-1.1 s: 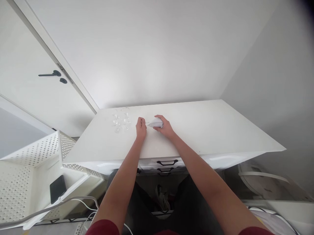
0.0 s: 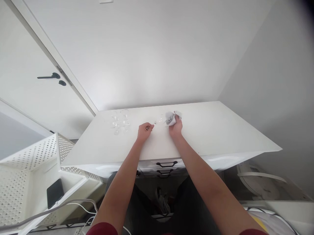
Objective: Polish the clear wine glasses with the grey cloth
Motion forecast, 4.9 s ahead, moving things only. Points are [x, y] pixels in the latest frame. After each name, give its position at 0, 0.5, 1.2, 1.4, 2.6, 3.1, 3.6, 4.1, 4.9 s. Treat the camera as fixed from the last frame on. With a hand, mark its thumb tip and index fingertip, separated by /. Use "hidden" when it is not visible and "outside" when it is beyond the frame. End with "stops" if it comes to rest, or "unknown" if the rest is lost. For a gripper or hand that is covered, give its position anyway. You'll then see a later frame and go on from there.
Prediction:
grey cloth: [172, 118] [162, 121] [160, 118] [167, 118] [164, 122] [166, 119] [167, 122] [160, 120] [160, 121]
clear wine glass: [159, 120] [156, 119] [159, 119] [160, 119] [159, 121] [156, 119] [162, 124] [156, 120] [150, 115]
left hand: [154, 125]/[152, 129] [152, 123]/[152, 128] [155, 125]/[153, 131] [155, 125]/[153, 131] [156, 126]/[154, 132] [153, 124]/[150, 129] [158, 129]/[155, 133] [153, 123]/[152, 128] [148, 120]/[149, 126]
right hand: [177, 114]/[174, 112] [169, 114]/[159, 112] [161, 122]/[163, 111] [165, 118]/[167, 110] [159, 124]/[157, 120] [157, 121]/[156, 116] [167, 117]/[165, 119] [161, 121]/[159, 119] [161, 121]/[160, 118]

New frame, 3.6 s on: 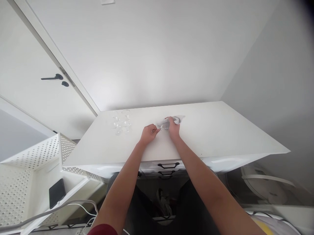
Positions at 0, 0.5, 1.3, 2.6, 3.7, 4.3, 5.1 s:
grey cloth: [168, 122] [161, 121] [161, 121] [158, 130] [156, 124] [154, 130] [153, 131]
clear wine glass: [163, 125] [157, 120] [151, 115] [150, 115] [154, 122] [151, 122] [148, 122]
left hand: [159, 129]/[156, 133] [154, 123]/[153, 128] [149, 121]/[150, 126] [148, 120]/[148, 126] [158, 128]/[157, 129] [146, 122]/[148, 117] [147, 121]/[147, 116]
right hand: [169, 117]/[167, 119] [162, 121]/[160, 119] [162, 121]/[162, 118] [158, 124]/[158, 123] [158, 127]/[158, 123] [154, 130]/[153, 129] [153, 129]/[152, 128]

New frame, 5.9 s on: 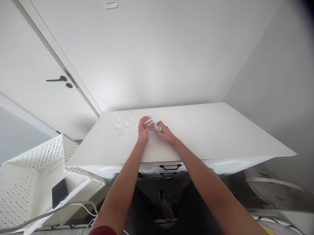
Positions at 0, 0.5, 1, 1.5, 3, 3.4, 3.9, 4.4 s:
grey cloth: [158, 128] [157, 128] [161, 126] [160, 125] hidden [166, 121] stops
left hand: [152, 124]/[148, 117] [150, 123]/[149, 117] [150, 123]/[148, 117] [155, 126]/[148, 119] [158, 126]/[152, 118] [158, 126]/[152, 119] [156, 125]/[150, 117] [154, 124]/[148, 117]
right hand: [157, 129]/[158, 127] [154, 131]/[155, 130] [163, 119]/[161, 122] [159, 123]/[158, 122] unknown

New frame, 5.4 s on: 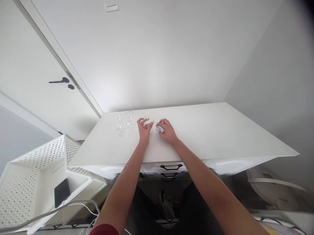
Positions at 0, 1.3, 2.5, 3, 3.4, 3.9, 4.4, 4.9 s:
grey cloth: [160, 129] [155, 132] [191, 119] stops
clear wine glass: [149, 123] [154, 119] [195, 108] stops
left hand: [152, 122]/[145, 119] [152, 123]/[150, 118] [150, 123]/[152, 122] [150, 123]/[152, 122] [148, 123]/[150, 123] [143, 123]/[140, 120] [135, 124]/[126, 120] [135, 123]/[132, 123]
right hand: [160, 131]/[156, 127] [157, 135]/[152, 130] [191, 121]/[191, 119] [192, 121]/[191, 119] [191, 121]/[190, 120] stops

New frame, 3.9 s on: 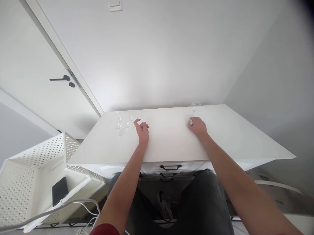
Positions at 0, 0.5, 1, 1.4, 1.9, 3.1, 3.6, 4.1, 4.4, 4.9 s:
grey cloth: [190, 121] [190, 122] [191, 122] [190, 122] [189, 122] [171, 123] [165, 131] [171, 123] [175, 121] [172, 123]
clear wine glass: [130, 123] [130, 123] [129, 123] [129, 125] [143, 123] [171, 120] [165, 124] [161, 121] [163, 121] [163, 123]
left hand: [144, 123]/[140, 119] [136, 124]/[127, 119] [135, 123]/[132, 122] [135, 124]/[133, 124] [149, 125]/[146, 125] [162, 128]/[157, 124] [163, 128]/[163, 124] [158, 124]/[156, 122] [160, 127]/[156, 123] [162, 129]/[159, 124]
right hand: [190, 123]/[189, 122] [190, 123]/[189, 122] [190, 123]/[189, 122] [190, 123]/[189, 122] [189, 123]/[187, 121] [166, 123]/[165, 122] [161, 133]/[159, 131] [175, 116]/[171, 122] [176, 116]/[175, 117] [168, 123]/[169, 122]

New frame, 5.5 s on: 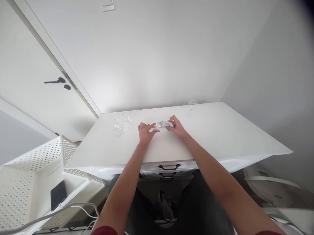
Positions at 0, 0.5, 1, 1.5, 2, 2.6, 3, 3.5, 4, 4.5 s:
grey cloth: [167, 124] [168, 126] [169, 125] [167, 128] [164, 130] [170, 124] [174, 118] [168, 121] [171, 119] [166, 120]
clear wine glass: [161, 125] [164, 127] [164, 127] [161, 129] [159, 130] [164, 125] [167, 122] [163, 120] [167, 120] [163, 119]
left hand: [159, 129]/[157, 125] [160, 129]/[159, 128] [158, 127]/[156, 128] [148, 124]/[146, 130] [146, 125]/[147, 128] [155, 126]/[153, 129] [159, 130]/[158, 133] [157, 127]/[157, 132] [163, 130]/[162, 135] [160, 127]/[159, 133]
right hand: [166, 128]/[171, 123] [166, 129]/[167, 122] [167, 127]/[167, 122] [163, 134]/[162, 125] [163, 135]/[159, 124] [167, 124]/[167, 115] [172, 119]/[174, 113] [173, 118]/[166, 117] [172, 115]/[164, 115] [169, 118]/[165, 113]

